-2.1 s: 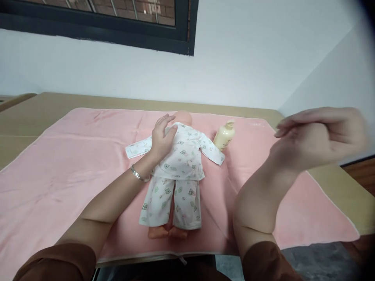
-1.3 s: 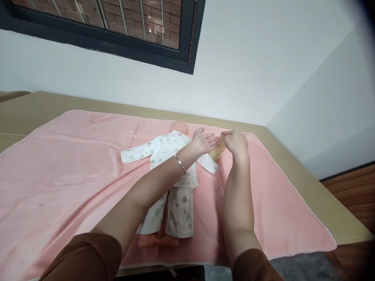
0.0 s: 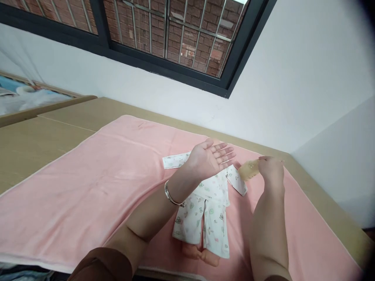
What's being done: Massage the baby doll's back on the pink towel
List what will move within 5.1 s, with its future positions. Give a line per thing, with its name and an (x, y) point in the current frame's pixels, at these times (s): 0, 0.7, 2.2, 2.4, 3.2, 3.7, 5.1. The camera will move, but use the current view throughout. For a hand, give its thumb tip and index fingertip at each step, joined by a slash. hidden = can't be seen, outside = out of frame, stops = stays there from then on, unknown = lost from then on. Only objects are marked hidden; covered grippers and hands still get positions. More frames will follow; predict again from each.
right hand: (264, 163)/(257, 159) (204, 188)/(212, 155) (210, 190)/(214, 154) (221, 176)/(228, 146) (217, 155)/(212, 148) (214, 157)/(210, 153) (217, 160)/(214, 155)

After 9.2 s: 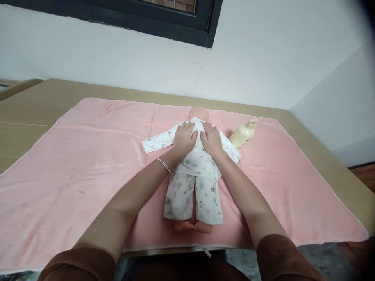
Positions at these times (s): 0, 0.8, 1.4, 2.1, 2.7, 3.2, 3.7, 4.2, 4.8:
left hand: (196, 131)/(195, 126) (195, 130)/(194, 123) (195, 130)/(194, 123) (194, 135)/(193, 134) (195, 134)/(196, 132) (195, 135)/(199, 130) (194, 139)/(195, 133) (195, 135)/(195, 129) (195, 132)/(195, 130)
right hand: (202, 132)/(201, 124) (200, 132)/(201, 123) (199, 133)/(200, 123) (202, 133)/(199, 134) (202, 134)/(198, 132) (201, 135)/(196, 129) (199, 137)/(197, 132) (202, 135)/(201, 129) (203, 132)/(202, 130)

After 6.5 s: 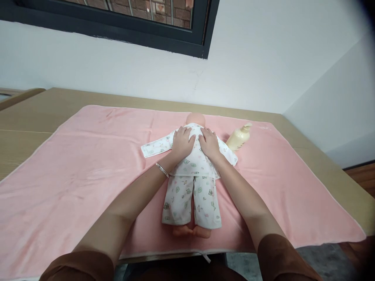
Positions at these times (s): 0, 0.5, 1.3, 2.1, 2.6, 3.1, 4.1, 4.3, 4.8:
left hand: (194, 135)/(193, 129) (195, 139)/(194, 135) (193, 137)/(192, 134) (193, 140)/(193, 140) (194, 136)/(192, 130) (193, 140)/(192, 138) (193, 136)/(191, 129) (193, 136)/(191, 127) (186, 134)/(183, 125)
right hand: (201, 135)/(200, 129) (200, 139)/(200, 134) (201, 135)/(199, 135) (199, 140)/(198, 139) (200, 136)/(199, 130) (199, 139)/(198, 137) (197, 136)/(200, 128) (197, 136)/(200, 128) (192, 138)/(189, 132)

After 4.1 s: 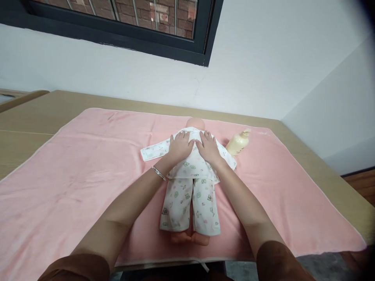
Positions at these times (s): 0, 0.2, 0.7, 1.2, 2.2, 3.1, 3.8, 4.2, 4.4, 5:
left hand: (193, 140)/(191, 133) (193, 140)/(191, 132) (186, 138)/(183, 129) (185, 138)/(182, 130) (191, 127)/(198, 124) (221, 133)/(232, 134) (199, 132)/(210, 128) (200, 138)/(209, 130) (189, 139)/(196, 132) (195, 140)/(212, 133)
right hand: (197, 140)/(200, 132) (197, 140)/(200, 132) (191, 143)/(189, 136) (193, 143)/(193, 133) (236, 125)/(231, 117) (244, 121)/(236, 130) (205, 143)/(202, 120) (192, 162)/(198, 127) (175, 190)/(180, 143) (180, 181)/(194, 135)

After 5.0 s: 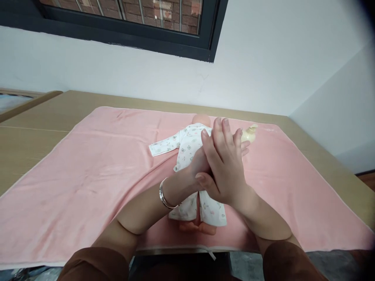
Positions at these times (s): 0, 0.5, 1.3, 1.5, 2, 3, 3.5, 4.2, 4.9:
left hand: (202, 134)/(218, 128) (227, 139)/(246, 135) (172, 107)/(195, 104) (171, 108)/(188, 106) (187, 123)/(194, 123) (191, 126)/(198, 127) (197, 131)/(198, 127) (193, 130)/(196, 128) (199, 136)/(198, 131)
right hand: (190, 171)/(204, 127) (214, 144)/(225, 110) (189, 151)/(183, 132) (200, 137)/(198, 130) (196, 143)/(193, 136) (197, 140)/(197, 131) (200, 137)/(199, 130) (197, 144)/(198, 132) (203, 136)/(204, 129)

